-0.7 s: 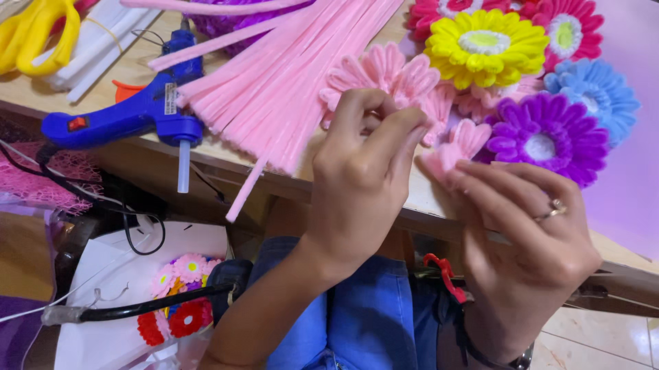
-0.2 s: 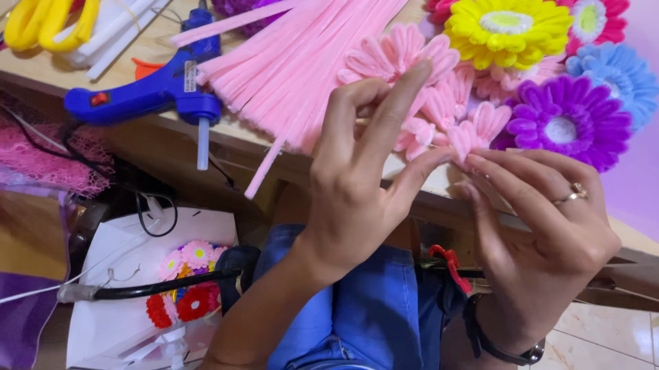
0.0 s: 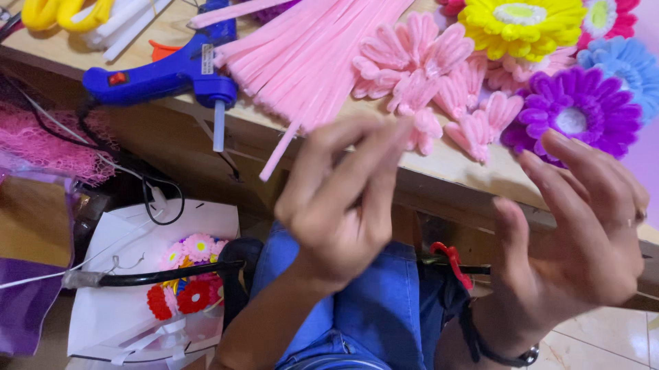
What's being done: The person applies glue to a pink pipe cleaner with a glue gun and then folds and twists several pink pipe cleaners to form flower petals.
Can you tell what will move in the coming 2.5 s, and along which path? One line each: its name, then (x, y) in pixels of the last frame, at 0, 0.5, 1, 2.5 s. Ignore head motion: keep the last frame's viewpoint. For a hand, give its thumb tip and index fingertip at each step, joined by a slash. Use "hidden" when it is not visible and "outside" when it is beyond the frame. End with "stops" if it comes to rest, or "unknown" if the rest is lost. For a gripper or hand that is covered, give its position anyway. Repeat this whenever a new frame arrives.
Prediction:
single pink pipe cleaner: (293, 127) (293, 127) (293, 127) (137, 364)
left hand: (402, 151)/(408, 126) outside/(373, 232) (280, 176)/(271, 157) outside
right hand: (492, 204)/(527, 158) (434, 287)/(421, 160) (404, 150)/(377, 133) (318, 223)/(317, 215)

